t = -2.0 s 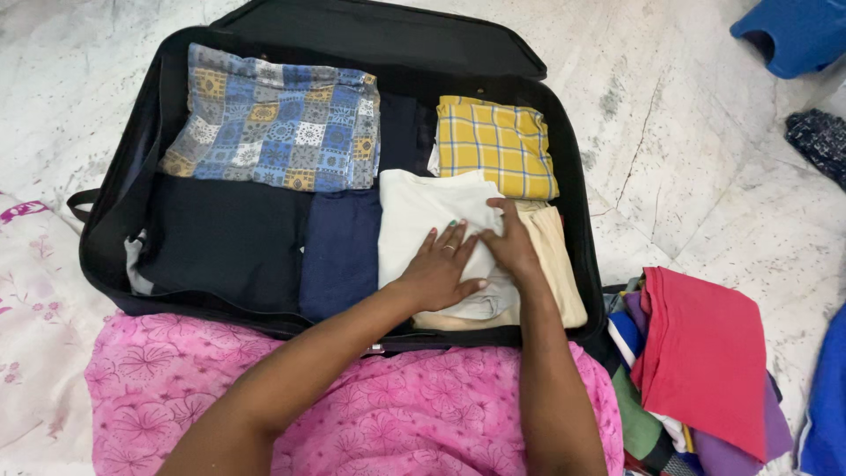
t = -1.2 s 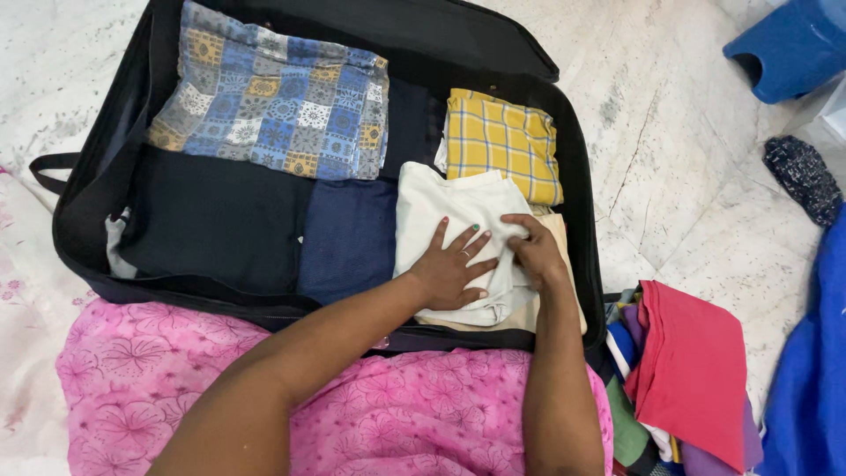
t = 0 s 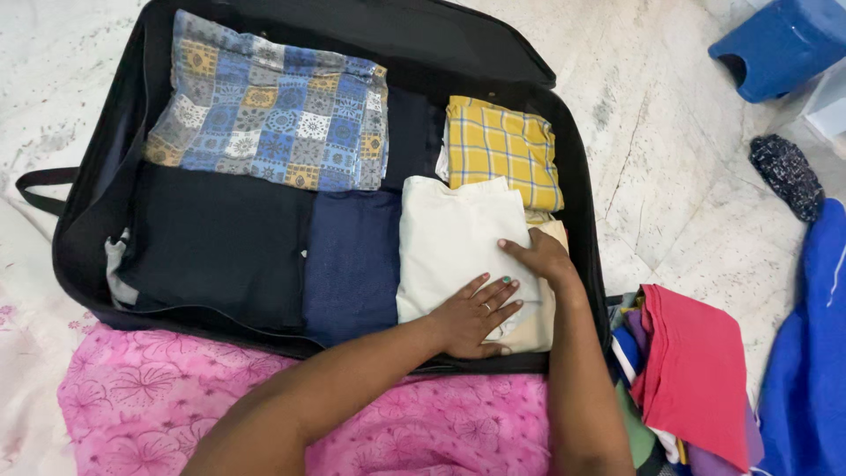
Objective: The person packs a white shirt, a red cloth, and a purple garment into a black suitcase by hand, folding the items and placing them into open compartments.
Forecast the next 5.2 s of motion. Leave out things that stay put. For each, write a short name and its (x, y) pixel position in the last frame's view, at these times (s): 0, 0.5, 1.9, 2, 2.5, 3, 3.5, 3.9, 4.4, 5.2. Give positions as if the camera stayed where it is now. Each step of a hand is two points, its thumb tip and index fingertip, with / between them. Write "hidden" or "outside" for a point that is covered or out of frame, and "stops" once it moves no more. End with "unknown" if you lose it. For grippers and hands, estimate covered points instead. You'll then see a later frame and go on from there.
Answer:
folded white shirt: (465, 257) (507, 212) (254, 224) (247, 228) (234, 221) (252, 240) (238, 244) (252, 235) (233, 228) (260, 227)
left hand: (505, 351)/(518, 302) (405, 257)/(419, 224) (188, 236)/(162, 167) (162, 232)/(155, 166) (164, 199)/(136, 156) (251, 235)/(235, 170) (246, 213)/(242, 172) (248, 203)/(246, 169) (264, 225)/(255, 198) (314, 328)/(306, 305)
right hand: (503, 244)/(528, 242) (519, 181)/(516, 156) (295, 265)/(305, 234) (290, 279)/(309, 234) (237, 284)/(198, 261) (259, 269)/(242, 229) (242, 285)/(233, 229) (240, 307)/(194, 304) (358, 331)/(356, 307) (573, 349)/(586, 321)

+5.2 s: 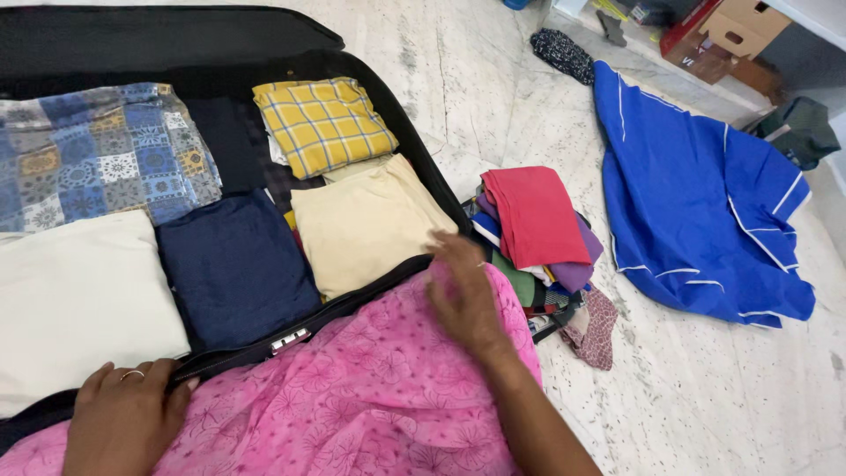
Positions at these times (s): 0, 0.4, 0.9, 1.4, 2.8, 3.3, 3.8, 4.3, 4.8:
red cloth: (533, 216) (535, 204) (527, 201) (310, 151) (195, 297) (167, 315) (186, 301) (193, 303) (180, 308)
left hand: (187, 390)/(168, 373) (196, 384)/(181, 351) (255, 309)/(250, 276) (170, 243)/(219, 236) (215, 273)/(219, 254) (63, 337)/(50, 285) (67, 286)/(63, 293) (92, 324)/(61, 326) (37, 316)/(5, 312)
right hand: (430, 280)/(429, 251) (498, 219)/(528, 204) (533, 211)/(540, 207) (365, 179)/(357, 165) (265, 289)/(268, 283) (244, 255)/(243, 260) (276, 245)/(293, 224) (299, 234)/(311, 220) (306, 248)/(307, 247)

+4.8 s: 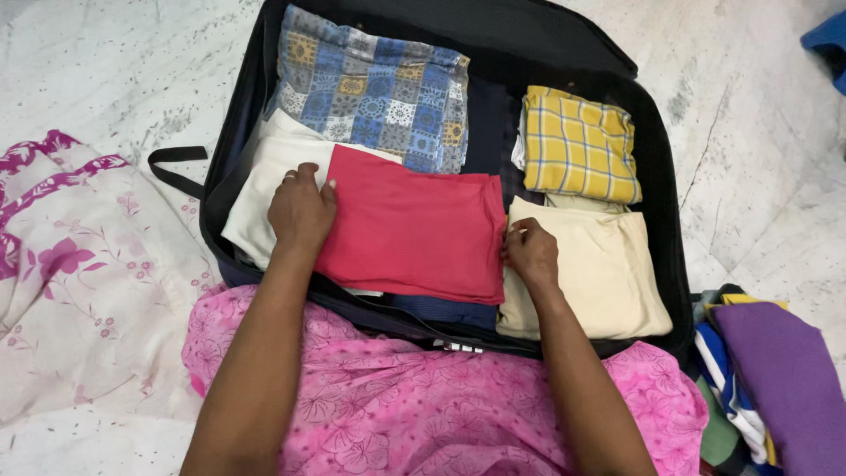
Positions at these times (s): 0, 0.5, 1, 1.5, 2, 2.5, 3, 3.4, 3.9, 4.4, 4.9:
red cloth: (412, 229) (417, 226) (406, 226) (406, 223) (408, 218) (411, 218) (365, 214) (315, 196) (302, 187) (320, 195) (313, 194)
left hand: (330, 185)/(314, 173) (396, 216)/(387, 194) (405, 220)/(397, 204) (404, 222)/(396, 207) (463, 329)/(482, 293) (390, 221)/(387, 204) (229, 124)/(251, 75) (90, 124)/(114, 93) (68, 144)/(77, 100) (153, 187)/(142, 193) (120, 159)/(125, 167)
right hand: (513, 230)/(512, 229) (491, 225)/(508, 221) (471, 235)/(484, 216) (472, 228)/(487, 218) (439, 164)/(448, 171) (387, 122)/(388, 125) (348, 148)/(329, 123) (353, 166)/(345, 158) (285, 163)/(289, 142) (299, 176)/(303, 162) (305, 166)/(306, 151)

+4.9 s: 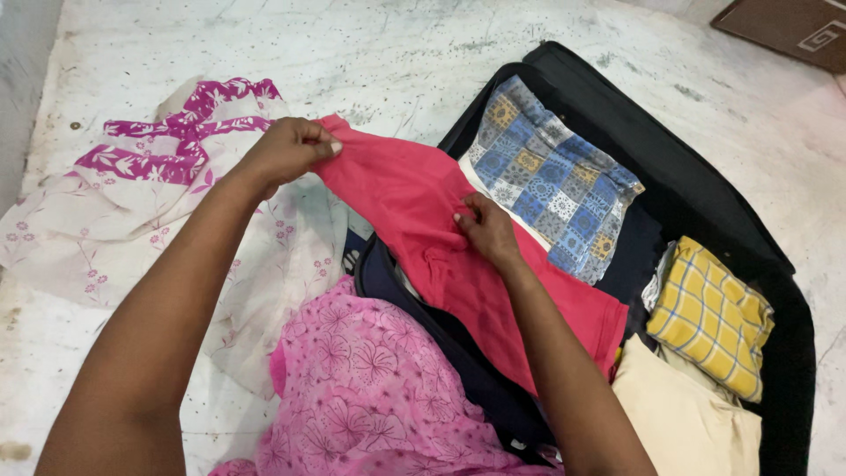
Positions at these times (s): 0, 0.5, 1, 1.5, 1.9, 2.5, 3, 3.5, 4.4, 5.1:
red cloth: (456, 245) (478, 250) (450, 244) (442, 232) (444, 228) (531, 283) (515, 300) (524, 304) (528, 313) (526, 313)
left hand: (340, 148)/(336, 154) (330, 103)/(336, 106) (325, 103)/(335, 77) (335, 98)/(346, 79) (329, 98)/(337, 77) (611, 252)/(613, 182) (461, 279)/(454, 229) (469, 303)/(474, 253) (478, 315)/(486, 262) (484, 305)/(477, 266)
right hand: (457, 217)/(464, 205) (369, 222)/(375, 210) (345, 243)/(347, 212) (448, 150)/(445, 136) (456, 161)/(465, 153) (620, 288)/(559, 277) (551, 336)/(559, 324) (558, 333)/(569, 327) (567, 343)/(602, 326) (572, 341)/(587, 327)

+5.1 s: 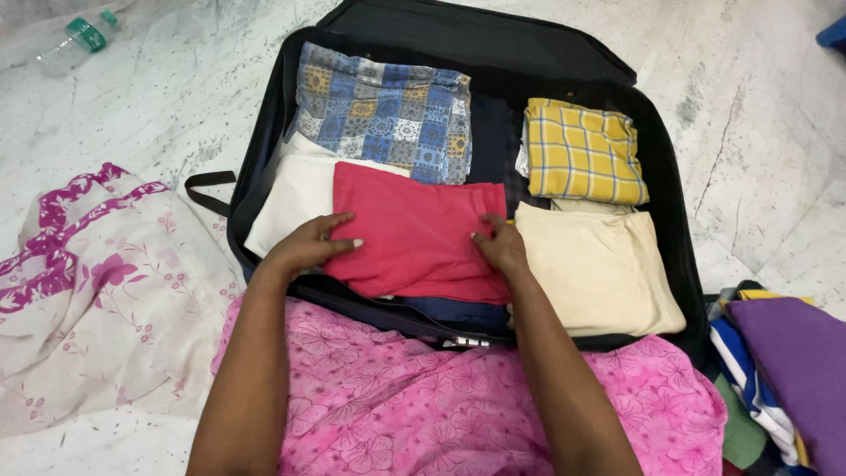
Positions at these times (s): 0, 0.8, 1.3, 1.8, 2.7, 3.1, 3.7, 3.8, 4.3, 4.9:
red cloth: (418, 235) (444, 239) (455, 241) (458, 238) (458, 239) (535, 154) (489, 254) (487, 252) (502, 254) (499, 253)
left hand: (360, 249)/(351, 219) (433, 238)/(429, 179) (425, 227)/(414, 200) (435, 254)/(431, 229) (433, 243)/(429, 222) (441, 236)/(436, 196) (447, 272)/(440, 246) (444, 277)/(438, 247) (422, 266)/(429, 262) (465, 275)/(460, 257)
right hand: (475, 235)/(486, 216) (483, 212)/(470, 218) (492, 214)/(497, 204) (482, 233)/(495, 236) (492, 215)/(500, 210) (528, 211)/(521, 199) (550, 250)/(553, 244) (529, 259)/(536, 247) (590, 269)/(592, 261) (561, 295)/(562, 263)

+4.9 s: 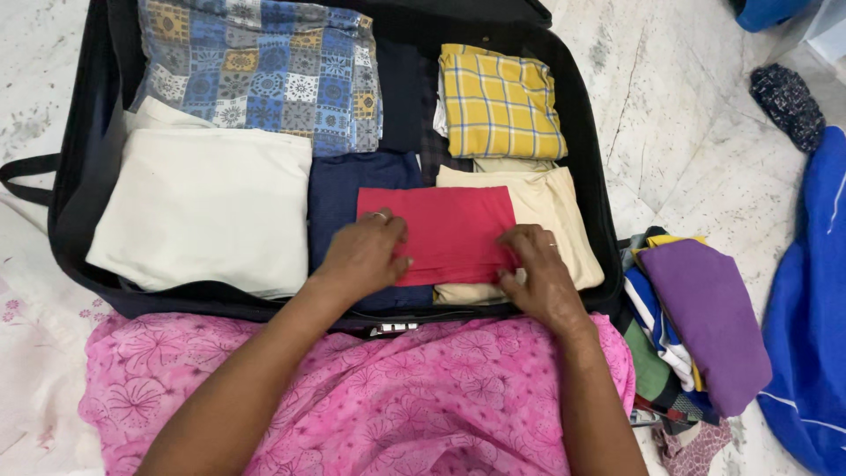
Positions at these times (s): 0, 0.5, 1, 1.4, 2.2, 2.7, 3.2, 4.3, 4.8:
red cloth: (438, 235) (437, 232) (435, 237) (434, 236) (453, 250) (508, 255) (423, 145) (467, 252) (468, 213)
left hand: (403, 263)/(395, 242) (392, 246)/(392, 238) (382, 275)/(394, 264) (380, 267)/(385, 257) (453, 235)/(445, 226) (466, 309)/(473, 257) (383, 247)/(384, 170) (358, 209)/(327, 177) (307, 164)/(366, 182)
right hand: (504, 276)/(503, 243) (480, 282)/(481, 242) (503, 270)/(493, 258) (497, 269)/(493, 246) (479, 295)/(520, 174) (551, 217)/(575, 203) (471, 2)/outside (507, 218)/(520, 164) (576, 152)/(595, 77)

